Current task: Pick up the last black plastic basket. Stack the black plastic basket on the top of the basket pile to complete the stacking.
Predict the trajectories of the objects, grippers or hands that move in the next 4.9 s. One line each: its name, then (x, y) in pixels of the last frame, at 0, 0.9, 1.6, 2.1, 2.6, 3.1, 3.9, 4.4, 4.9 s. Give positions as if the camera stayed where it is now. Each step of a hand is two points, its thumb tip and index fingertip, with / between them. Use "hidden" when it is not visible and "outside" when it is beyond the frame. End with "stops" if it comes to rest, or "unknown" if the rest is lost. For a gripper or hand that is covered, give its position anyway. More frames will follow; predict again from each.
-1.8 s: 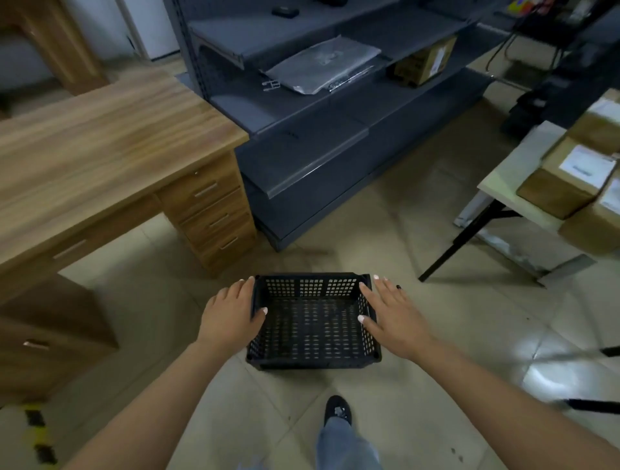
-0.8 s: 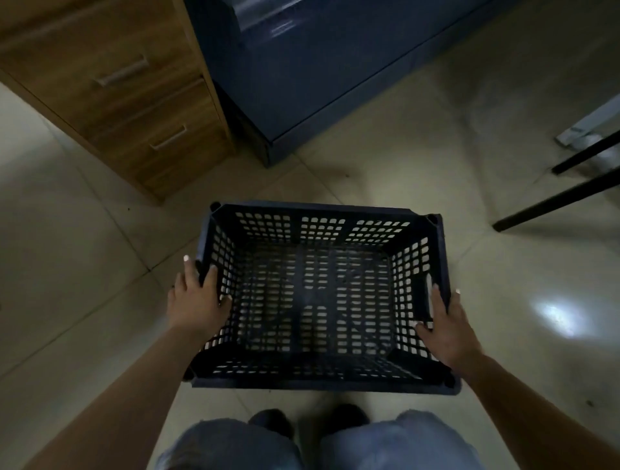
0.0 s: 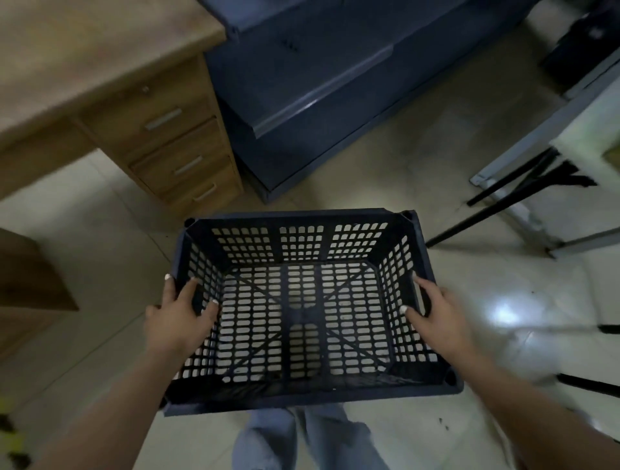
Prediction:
black plastic basket: (306, 312) outside hidden hidden hidden hidden hidden hidden hidden
right hand: (403, 305)/(415, 274) outside unknown

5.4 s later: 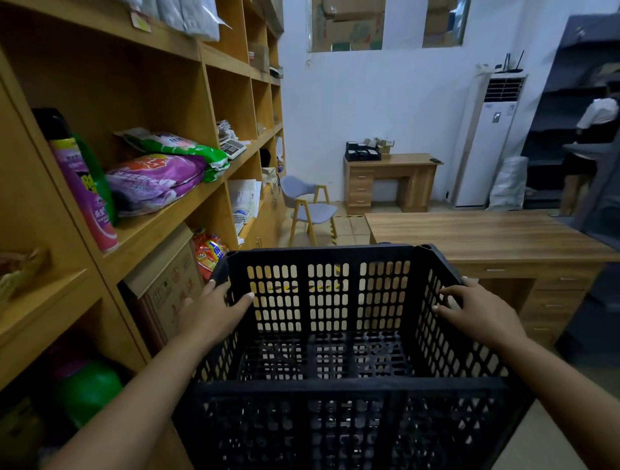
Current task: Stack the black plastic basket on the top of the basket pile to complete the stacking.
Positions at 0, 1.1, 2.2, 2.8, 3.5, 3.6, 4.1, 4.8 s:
black plastic basket: (344, 359) (326, 358) (323, 364) (323, 363) (324, 359) (326, 361) (320, 362) (325, 365)
left hand: (252, 291)/(230, 280) (234, 303)/(218, 290) (232, 318)/(213, 298) (237, 319)/(217, 292) (242, 327)/(218, 294) (240, 328)/(216, 295) (245, 335)/(222, 301) (239, 332)/(216, 308)
right hand: (431, 304)/(439, 287) (437, 323)/(438, 297) (427, 339)/(440, 308) (424, 333)/(440, 309) (416, 336)/(436, 309) (418, 336)/(438, 309) (414, 350)/(415, 319) (417, 343)/(426, 325)

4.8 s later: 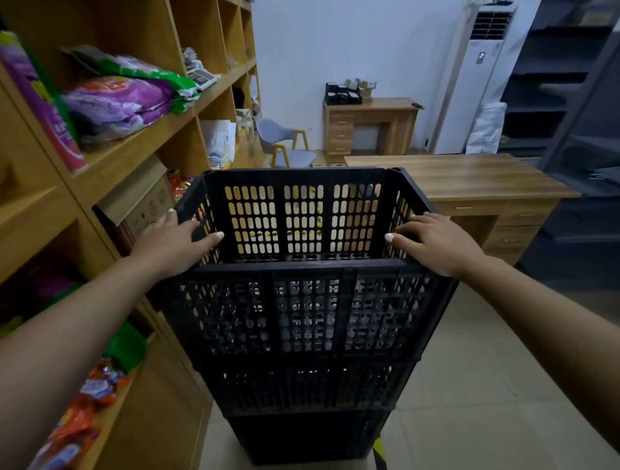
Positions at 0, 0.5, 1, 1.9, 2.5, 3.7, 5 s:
left hand: (223, 235)/(198, 221) (221, 229)/(195, 221) (223, 235)/(199, 224) (227, 236)/(200, 224) (228, 223)/(197, 203) (228, 229)/(200, 209) (234, 239)/(223, 226)
right hand: (387, 236)/(396, 229) (387, 239)/(392, 225) (386, 239)/(394, 227) (386, 238)/(394, 229) (383, 232)/(400, 205) (383, 233)/(400, 217) (384, 246)/(390, 228)

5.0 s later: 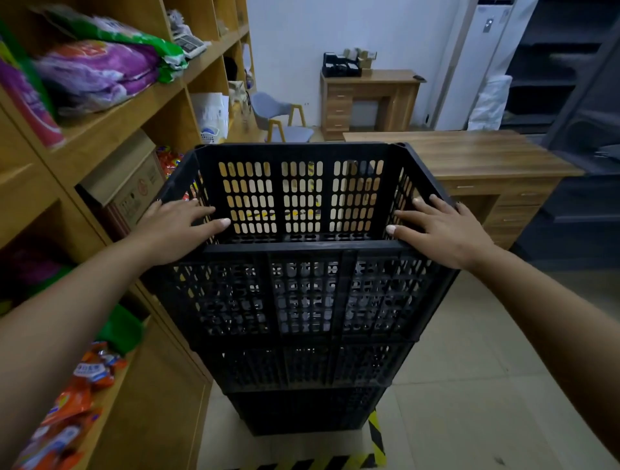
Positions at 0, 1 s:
left hand: (227, 221)/(216, 206) (228, 195)/(207, 183)
right hand: (388, 228)/(394, 209) (391, 184)/(402, 176)

